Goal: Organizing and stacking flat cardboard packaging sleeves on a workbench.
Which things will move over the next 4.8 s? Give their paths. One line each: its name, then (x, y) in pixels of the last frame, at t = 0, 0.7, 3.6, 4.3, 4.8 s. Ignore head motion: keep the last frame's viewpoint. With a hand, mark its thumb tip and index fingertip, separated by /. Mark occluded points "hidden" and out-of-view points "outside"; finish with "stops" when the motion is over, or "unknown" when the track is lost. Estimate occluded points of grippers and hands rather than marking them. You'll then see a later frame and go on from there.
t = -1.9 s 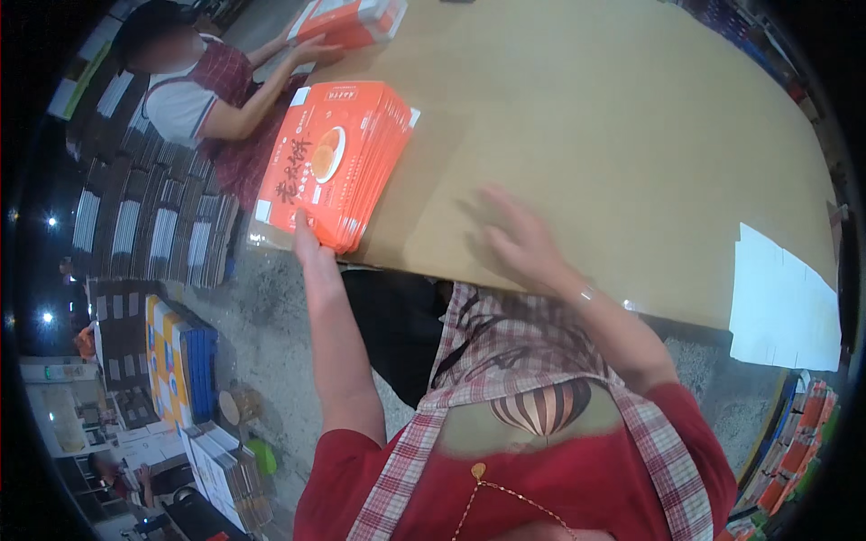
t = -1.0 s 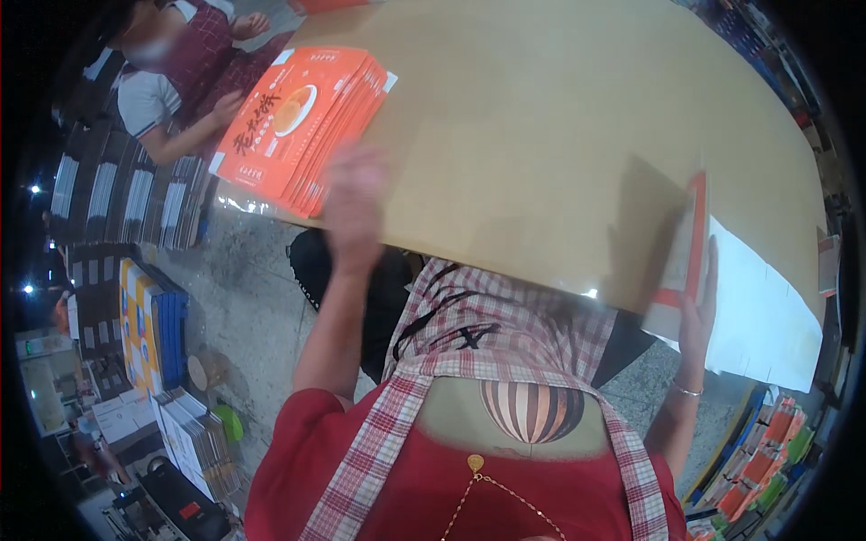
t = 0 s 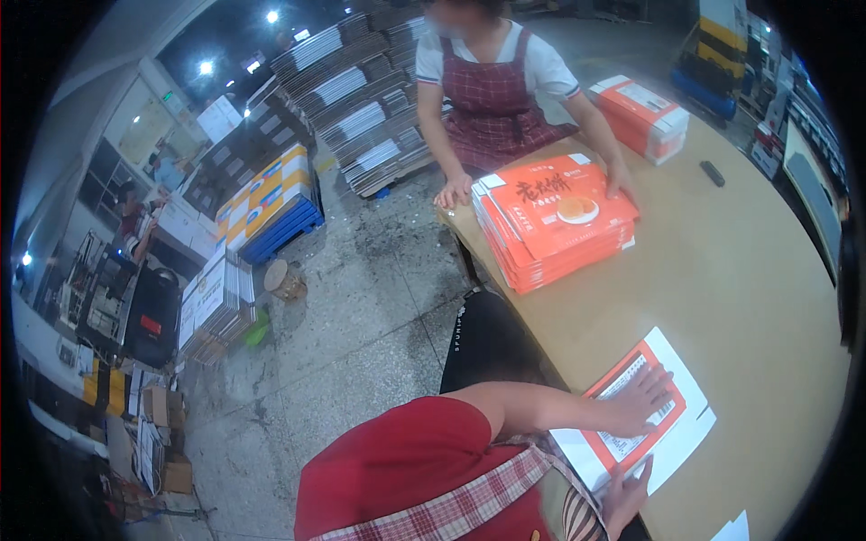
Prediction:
orange and white cardboard sleeve: (732, 530) (732, 530) (649, 419) (637, 422) (631, 411)
right hand: (620, 471)/(657, 459) (687, 469)/(699, 453) (626, 479)/(667, 471) (672, 465)/(696, 451) (638, 451)/(663, 434)

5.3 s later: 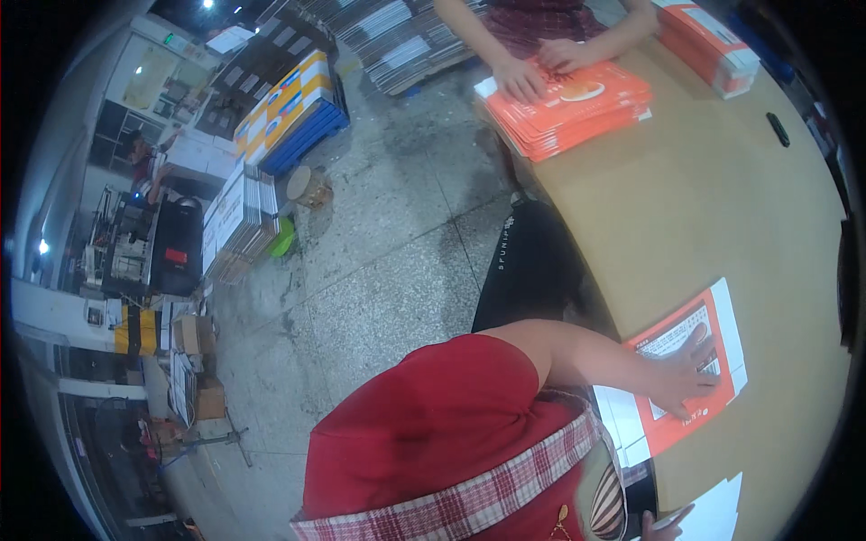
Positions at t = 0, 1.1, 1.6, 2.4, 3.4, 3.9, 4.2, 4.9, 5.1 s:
orange and white cardboard sleeve: (706, 515) (690, 403) (687, 384) (681, 387) (670, 374) (670, 374) hidden hidden hidden
orange and white cardboard sleeve: hidden hidden outside outside (688, 471) (678, 411) (675, 401) (663, 372) (662, 373)
left hand: (685, 420)/(712, 392) (695, 389)/(728, 342) (683, 379)/(698, 364) (671, 406)/(701, 388) (703, 373)/(714, 358) (701, 370)/(694, 360) (681, 344)/(712, 312) (672, 386)/(700, 364) (671, 394)/(700, 379)
right hand: (650, 514)/(692, 506) (667, 450)/(692, 455) (683, 446)/(698, 450) (660, 415)/(684, 409) (670, 536)/(706, 518) (660, 469)/(694, 462) (651, 456)/(682, 461) (673, 427)/(698, 424) (661, 405)/(684, 400)

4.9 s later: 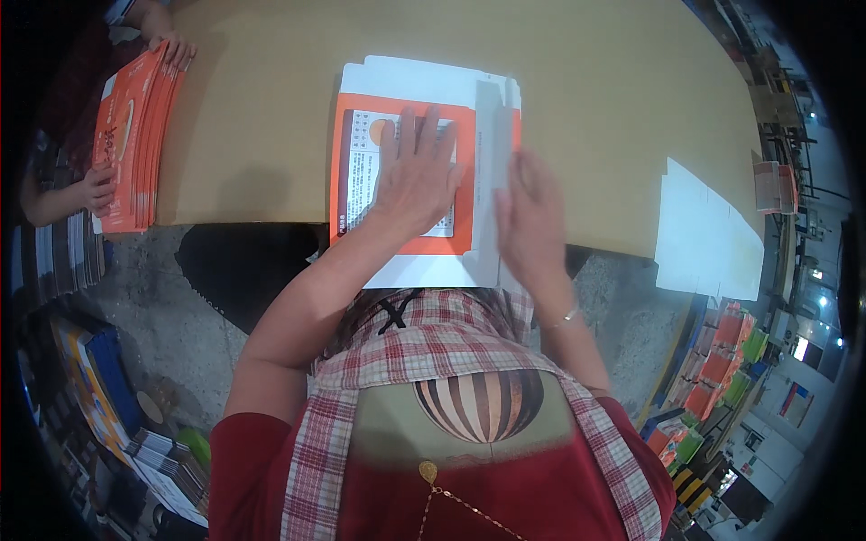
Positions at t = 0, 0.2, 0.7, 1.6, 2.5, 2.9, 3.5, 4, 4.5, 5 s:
orange and white cardboard sleeve: (428, 173) (432, 173) (393, 172) (393, 172) hidden hidden hidden hidden hidden hidden
orange and white cardboard sleeve: (706, 233) (706, 233) (681, 214) (492, 180) (450, 173) (446, 174) (424, 170) (424, 170) hidden hidden
orange and white cardboard sleeve: hidden hidden hidden (711, 233) (711, 233) (711, 233) (694, 235) (547, 172) (481, 170) (458, 171)
left hand: (455, 167)/(453, 123) (464, 172)/(471, 129) (458, 187)/(448, 132) (446, 155)/(426, 108) (470, 162)/(459, 118) (489, 169)/(494, 128) (491, 183)/(490, 128) (461, 128)/(449, 102) (418, 140)/(409, 89) (467, 167)/(462, 121)
right hand: (499, 192)/(517, 159) (465, 192)/(480, 161) (579, 227)/(613, 185) (532, 221)/(561, 183) (541, 181)/(551, 142) (491, 192)/(512, 156) (599, 265)/(606, 214) (584, 249)/(608, 186) (515, 230)/(561, 185) (557, 192)/(568, 164)

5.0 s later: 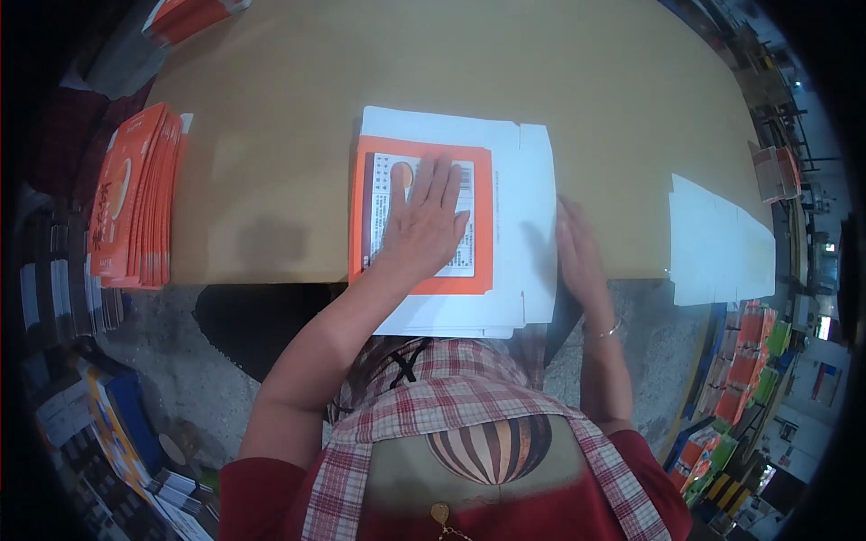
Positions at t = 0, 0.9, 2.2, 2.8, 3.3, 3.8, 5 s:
orange and white cardboard sleeve: (453, 220) (434, 220) hidden hidden hidden hidden hidden
orange and white cardboard sleeve: (720, 243) (721, 244) (465, 221) (436, 221) (428, 220) (428, 220) hidden
orange and white cardboard sleeve: hidden hidden (723, 250) (723, 250) (723, 250) (691, 256) (469, 227)
left hand: (463, 213)/(453, 168) (461, 226)/(459, 172) (418, 191)/(407, 132) (458, 211)/(444, 166) (470, 231)/(464, 173) (463, 228)/(462, 170) (403, 189)/(387, 138)
right hand: (553, 228)/(561, 197) (643, 234)/(664, 228) (492, 270)/(544, 213) (491, 232)/(508, 185) (636, 210)/(644, 191) (581, 282)/(581, 237) (504, 249)/(541, 203)

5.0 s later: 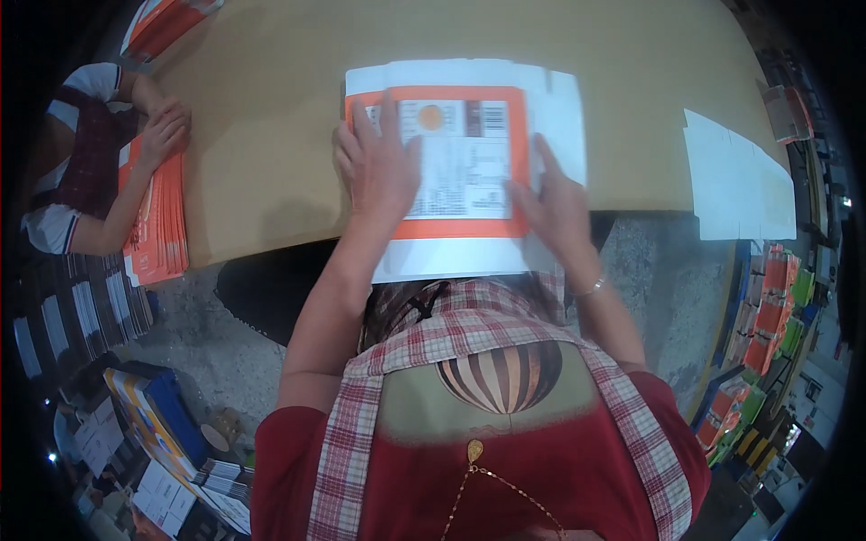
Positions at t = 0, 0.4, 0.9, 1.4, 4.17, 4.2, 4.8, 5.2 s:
orange and white cardboard sleeve: (467, 165) (447, 168) (437, 170) (431, 169) hidden hidden hidden hidden
orange and white cardboard sleeve: (737, 179) (737, 179) (737, 179) (705, 168) (413, 175) stops
orange and white cardboard sleeve: hidden hidden hidden hidden (720, 171) (711, 162) (553, 139) (494, 150)
left hand: (402, 141)/(377, 94) (459, 155)/(444, 111) (471, 163)/(468, 118) (469, 172)/(456, 121) (465, 171)/(453, 119) (456, 173)/(443, 122) (461, 135)/(442, 104) (448, 129)/(407, 90)
right hand: (511, 187)/(543, 139) (536, 154)/(562, 117) (490, 183)/(498, 143) (599, 201)/(621, 151) (644, 174)/(673, 153) (615, 172)/(646, 138) (645, 201)/(647, 128) (533, 197)/(563, 150)

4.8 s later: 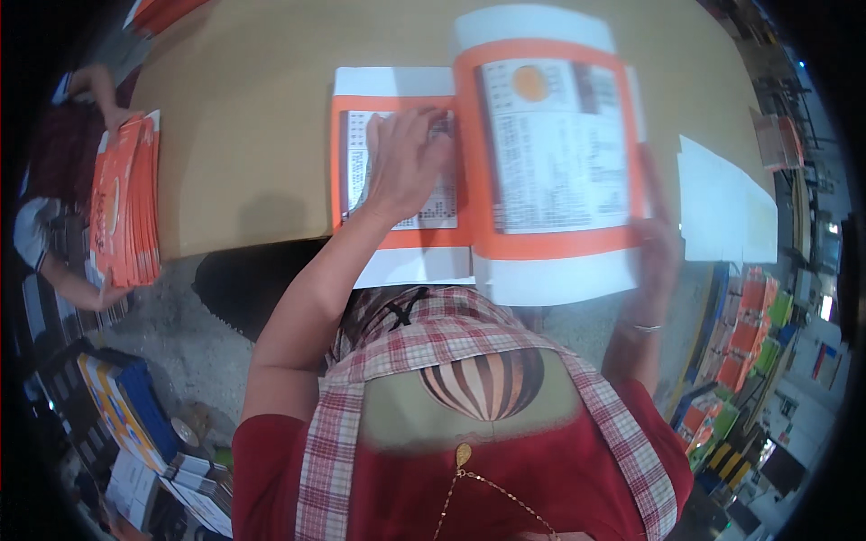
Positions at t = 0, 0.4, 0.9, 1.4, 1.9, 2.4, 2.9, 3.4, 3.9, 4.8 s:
orange and white cardboard sleeve: (548, 156) (487, 160) (436, 172) (434, 173) (423, 173) (386, 168) stops
orange and white cardboard sleeve: (727, 203) (727, 203) (727, 203) (727, 203) (727, 203) (727, 203) (727, 203) (727, 203) (728, 208) (485, 163)
left hand: (455, 143)/(438, 109) (442, 135)/(404, 91) (439, 146)/(423, 105) (447, 156)/(427, 112) (456, 161)/(449, 115) (435, 175)/(436, 126) (427, 171)/(429, 122) (422, 172)/(426, 121) (425, 175)/(430, 125) (442, 143)/(430, 117)
right hand: (634, 224)/(642, 153) (521, 211)/(555, 165) (472, 201)/(501, 158) (501, 156)/(518, 104) (440, 182)/(474, 132) (706, 513)/(672, 455) (686, 510)/(678, 462) (709, 191)/(720, 186) (668, 225)/(671, 179) (538, 212)/(560, 164)

